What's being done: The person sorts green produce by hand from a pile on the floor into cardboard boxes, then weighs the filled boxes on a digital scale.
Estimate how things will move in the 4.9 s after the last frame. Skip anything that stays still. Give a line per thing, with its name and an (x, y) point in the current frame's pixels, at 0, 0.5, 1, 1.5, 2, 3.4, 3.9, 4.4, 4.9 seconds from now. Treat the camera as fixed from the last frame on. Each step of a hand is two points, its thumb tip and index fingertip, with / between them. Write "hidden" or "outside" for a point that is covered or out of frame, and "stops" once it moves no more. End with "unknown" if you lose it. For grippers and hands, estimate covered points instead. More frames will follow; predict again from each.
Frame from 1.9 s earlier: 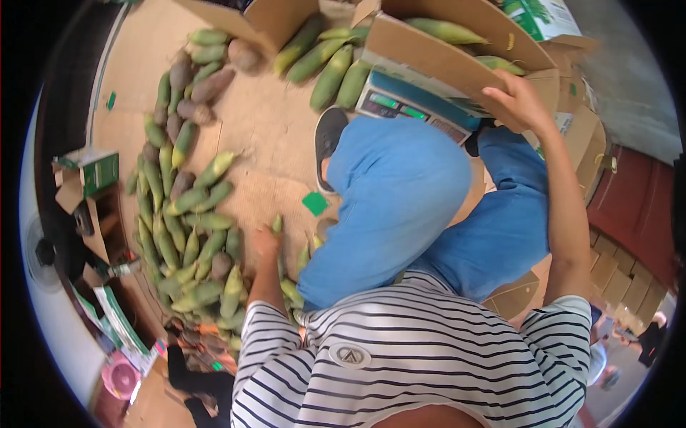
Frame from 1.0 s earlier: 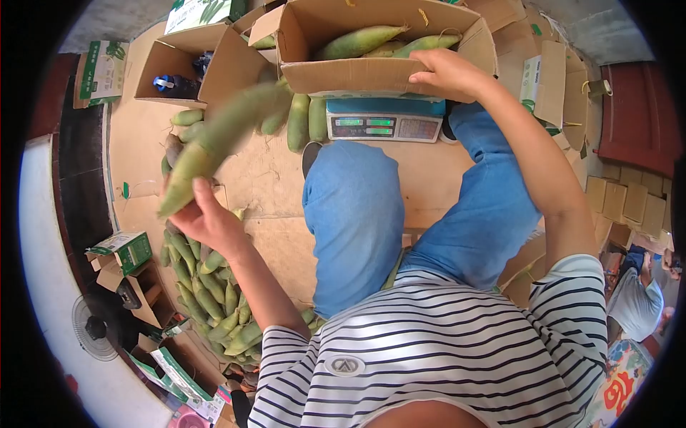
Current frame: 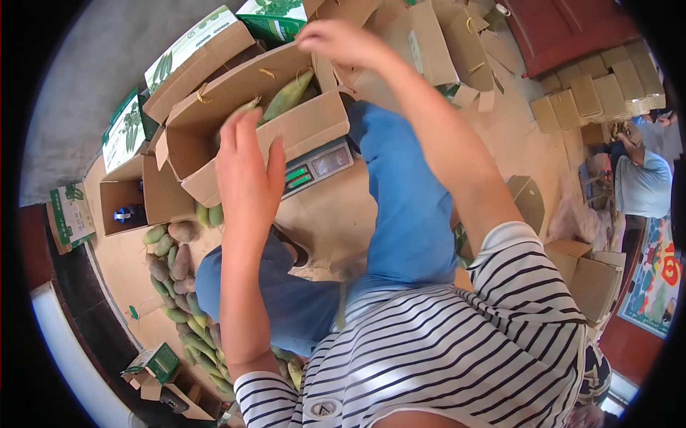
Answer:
empty green and white cardboard box: (448, 51) (448, 50) (432, 51) (403, 36) (396, 47) stops
empty green and white cardboard box: hidden hidden hidden hidden hidden hidden hidden (562, 180) (476, 168)
left hand: (279, 143)/(259, 110) (273, 161)/(260, 133) (281, 161)/(270, 135) (283, 164)/(274, 136) (278, 170)/(270, 144) (286, 153)/(276, 134) stops
right hand: (302, 47)/(300, 43) (445, 77)/(454, 77) (419, 58)/(421, 58) (384, 34)/(388, 35) (511, 165)/(526, 173) (398, 121)/(390, 118) (373, 133)/(363, 136) (374, 130)/(365, 134) (468, 145)/(489, 125)

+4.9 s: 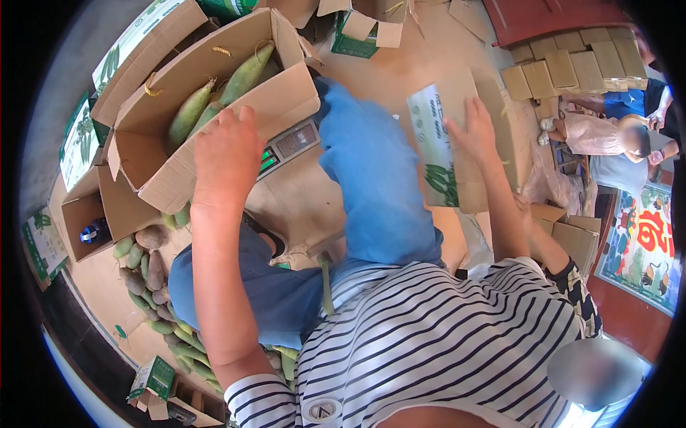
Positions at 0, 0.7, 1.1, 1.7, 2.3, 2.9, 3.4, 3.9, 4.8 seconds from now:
empty green and white cardboard box: (461, 144) (438, 124) (429, 112) (448, 100) (434, 38) (423, 36) stops
left hand: (255, 142)/(242, 122) (254, 143)/(241, 124) (221, 145)/(202, 130) (212, 146)/(193, 131) (222, 146)/(207, 129) (225, 143)/(210, 118) (227, 140)/(213, 114) (226, 143)/(210, 121) (219, 151)/(202, 129)
right hand: (449, 119)/(471, 98) (425, 140)/(429, 130) (414, 130)/(415, 123) (442, 102)/(447, 100) (425, 25)/(434, 24) (409, 48)/(416, 45) (391, 58)/(397, 43) (344, 104)/(335, 110) (331, 122)/(323, 130)

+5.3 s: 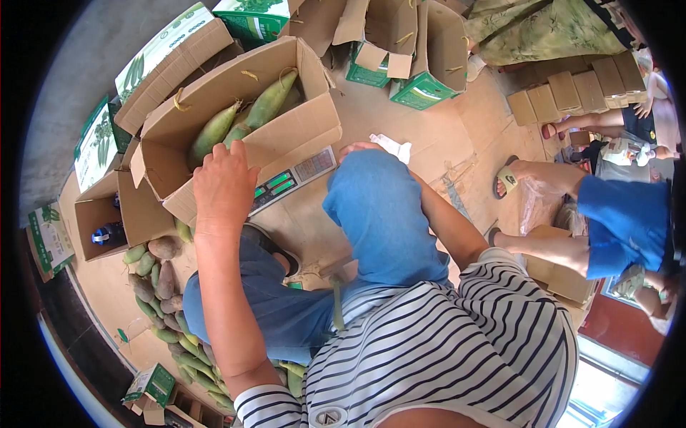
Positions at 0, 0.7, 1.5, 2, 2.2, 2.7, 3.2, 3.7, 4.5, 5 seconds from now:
right hand: (352, 150)/(345, 155) (357, 155)/(346, 150) (355, 151)/(346, 155) (354, 156)/(346, 155) (355, 157)/(344, 155) (355, 156)/(345, 150) (357, 158)/(348, 151) (369, 161)/(359, 150) (364, 162)/(351, 153) (346, 183)/(333, 168)

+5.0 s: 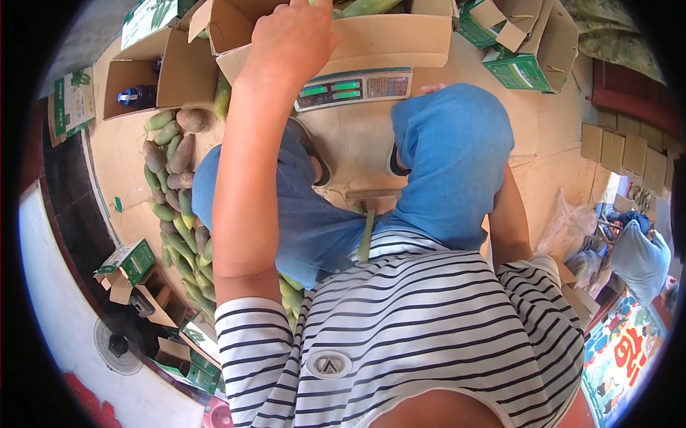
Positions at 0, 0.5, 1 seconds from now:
left hand: (333, 34)/(316, 13) (314, 31)/(308, 19) (316, 39)/(307, 21)
right hand: (439, 110)/(429, 90) (436, 107)/(422, 103) (437, 106)/(426, 102)

